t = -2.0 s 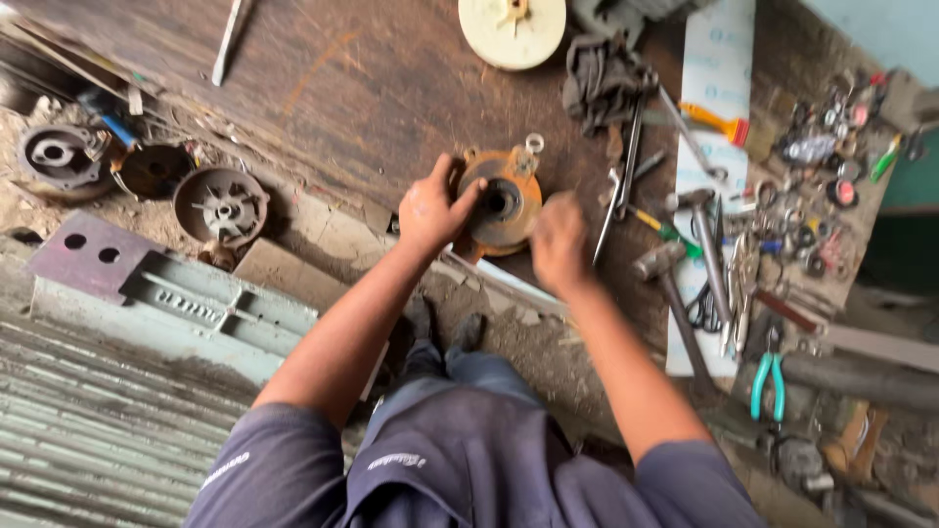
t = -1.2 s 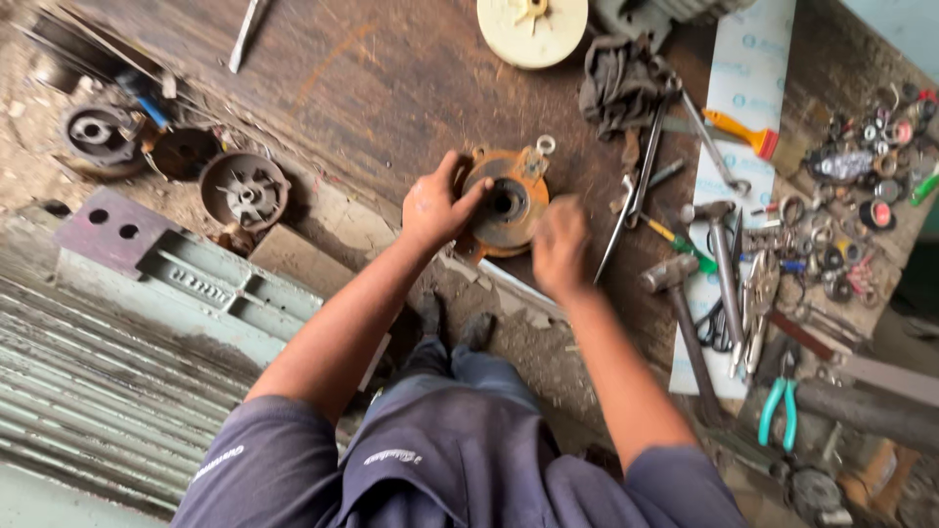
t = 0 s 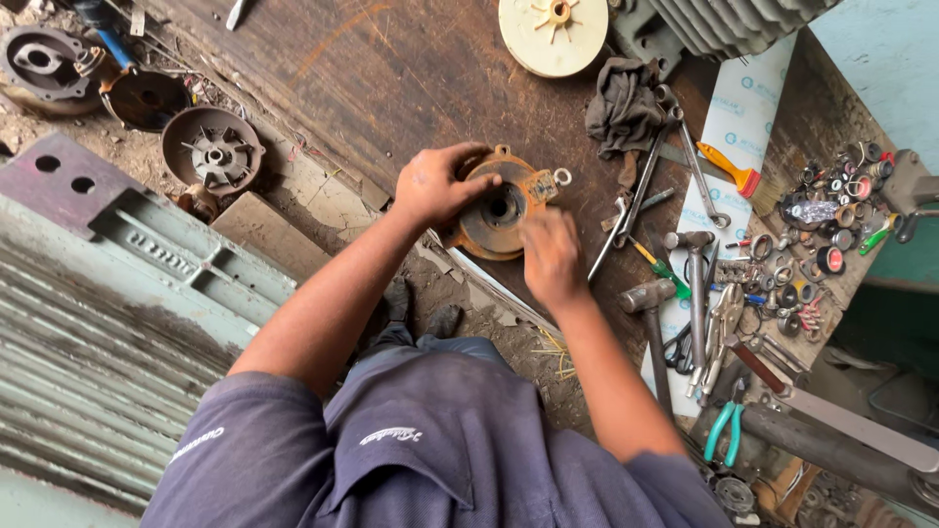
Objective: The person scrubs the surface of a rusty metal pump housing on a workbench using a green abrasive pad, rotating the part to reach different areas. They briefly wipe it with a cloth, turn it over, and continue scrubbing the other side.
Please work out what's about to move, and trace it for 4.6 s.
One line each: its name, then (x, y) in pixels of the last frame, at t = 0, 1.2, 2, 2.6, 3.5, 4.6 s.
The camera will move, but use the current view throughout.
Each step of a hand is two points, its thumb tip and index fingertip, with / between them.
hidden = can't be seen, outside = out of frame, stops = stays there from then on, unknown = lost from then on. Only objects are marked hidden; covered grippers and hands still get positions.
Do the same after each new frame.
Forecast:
rusty round metal pump housing: (497, 207) (487, 189) (491, 182) (498, 181) (494, 183) (492, 187)
small folded abrasive pad: hidden (520, 199) (533, 193) (535, 198) (537, 205) (540, 184)
left hand: (495, 182)/(482, 150) (485, 162)/(464, 142) (493, 156)/(471, 132) (498, 157)/(478, 133) (493, 162)/(474, 135) (490, 162)/(472, 135)
right hand: (526, 226)/(520, 216) (529, 196)/(529, 188) (534, 199)/(534, 193) stops

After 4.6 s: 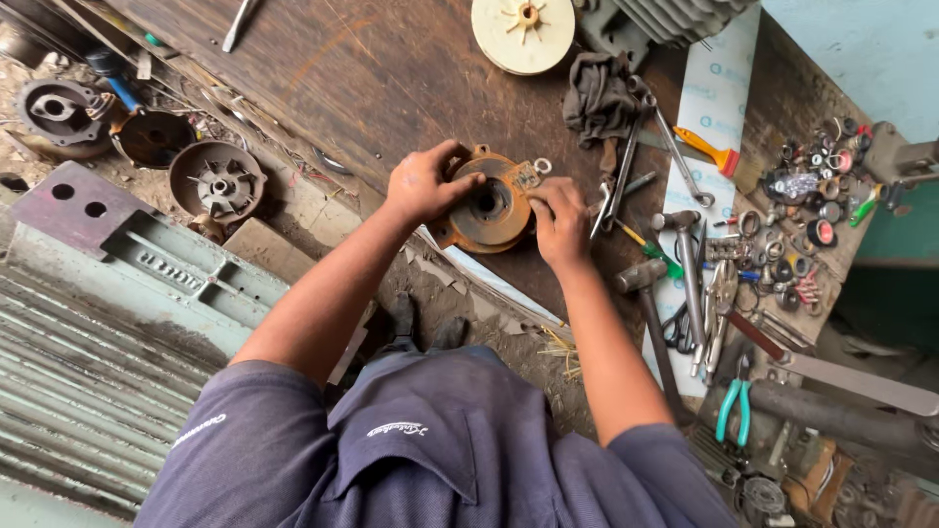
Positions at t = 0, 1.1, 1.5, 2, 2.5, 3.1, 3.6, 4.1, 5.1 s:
small folded abrasive pad: (533, 195) (531, 219) (531, 222) (536, 197) (526, 226) (525, 213) (524, 202) stops

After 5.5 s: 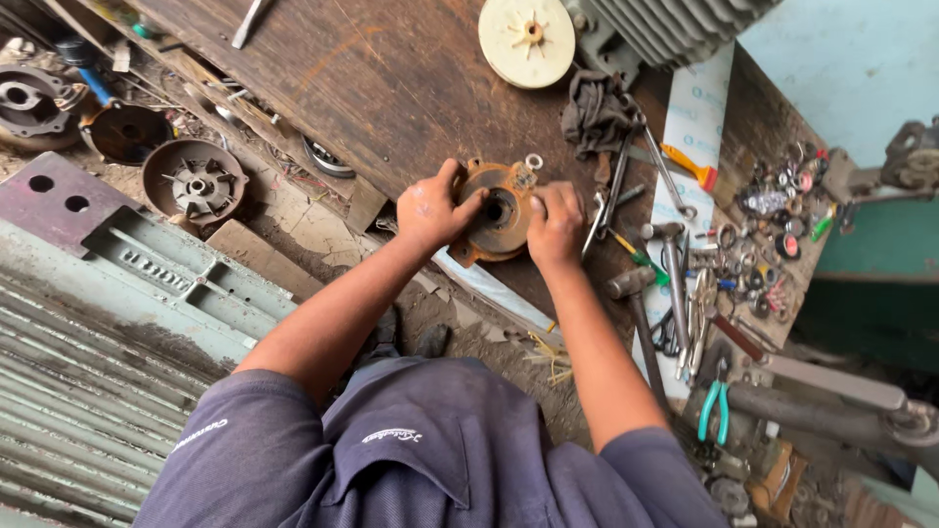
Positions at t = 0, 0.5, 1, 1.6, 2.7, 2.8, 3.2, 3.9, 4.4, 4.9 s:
small folded abrasive pad: (534, 192) (529, 214) (530, 205) (531, 193) (551, 241) (542, 231) (496, 209) (496, 200) stops
left hand: (486, 193)/(460, 176) (490, 192)/(462, 177) (488, 192)/(462, 176) (481, 187)/(455, 169) (434, 216)/(409, 220) (425, 196)/(384, 188) (478, 175)/(454, 172) (471, 178)/(449, 181) stops
right hand: (530, 205)/(532, 201) (528, 220)/(528, 212) (526, 220)/(525, 213) (530, 203)/(532, 196) (551, 250)/(551, 243) (537, 237)/(537, 228) (497, 217)/(494, 207) stops

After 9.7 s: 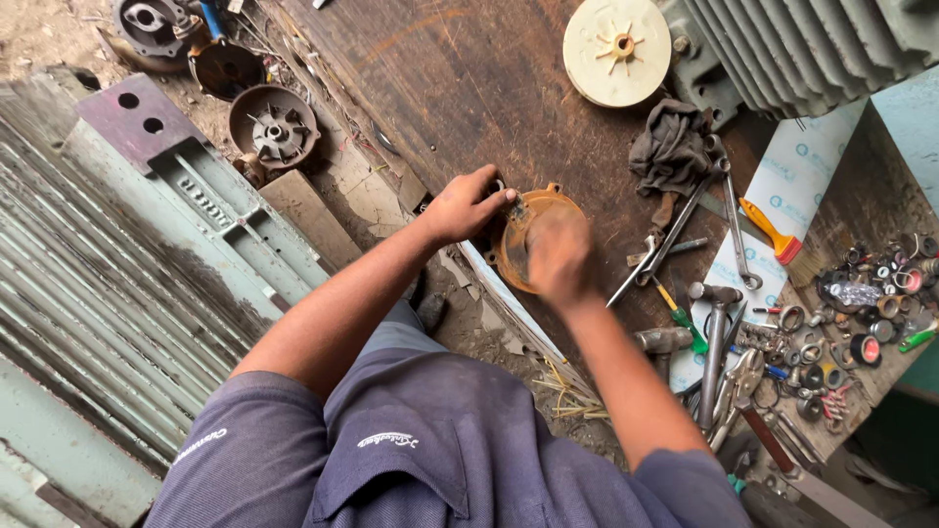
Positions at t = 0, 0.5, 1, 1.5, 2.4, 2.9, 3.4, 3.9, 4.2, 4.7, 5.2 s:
rusty round metal pump housing: (540, 239) (538, 239) (536, 238) (529, 227) (535, 229) (536, 216) (548, 211) stops
small folded abrasive pad: hidden (549, 212) (563, 234) (579, 260) (527, 266) (541, 248) (535, 251) (539, 256) stops
left hand: (515, 193)/(494, 188) (513, 191)/(491, 189) (513, 190)/(489, 187) (476, 220)/(457, 232) (510, 243)/(508, 249) (510, 229)/(510, 236) (526, 218)/(520, 234) (533, 226)/(524, 237) stops
right hand: (539, 234)/(535, 225) (543, 232)/(540, 222) (539, 230)/(536, 219) (576, 268)/(578, 259) (528, 279)/(527, 268) (543, 259)/(543, 249) stops

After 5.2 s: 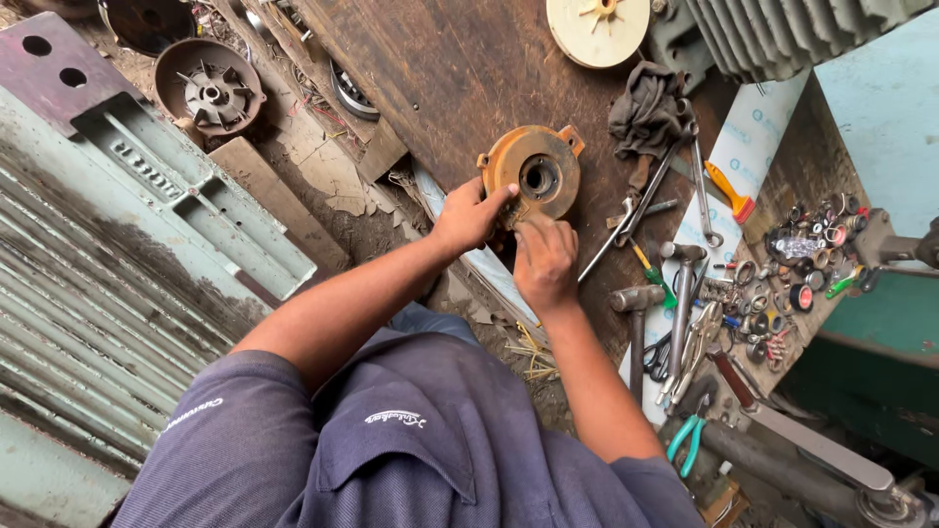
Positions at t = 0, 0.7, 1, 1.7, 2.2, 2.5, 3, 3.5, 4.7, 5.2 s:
rusty round metal pump housing: (531, 175) (529, 174) (530, 173) (530, 173) (528, 174) (527, 174) (524, 173) (515, 163) (505, 168) (507, 170)
small folded abrasive pad: (518, 223) (541, 211) (537, 208) (528, 200) (561, 204) (560, 196) (593, 223) (600, 237) (515, 212) (510, 211)
left hand: (513, 187)/(503, 199) (512, 182)/(503, 193) (512, 182)/(501, 198) (512, 182)/(506, 196) (510, 183)/(503, 193) (509, 182)/(501, 193) (503, 175)/(486, 182) (472, 95)/(454, 75) (509, 142)/(499, 109) (512, 146)/(496, 113)
right hand: (526, 229)/(526, 219) (540, 223)/(541, 215) (533, 220)/(533, 212) (536, 211)/(533, 201) (555, 213)/(553, 204) (556, 203)/(554, 193) (582, 229)/(583, 221) (595, 239)/(600, 231) (519, 220)/(522, 208) (521, 214)/(523, 206)

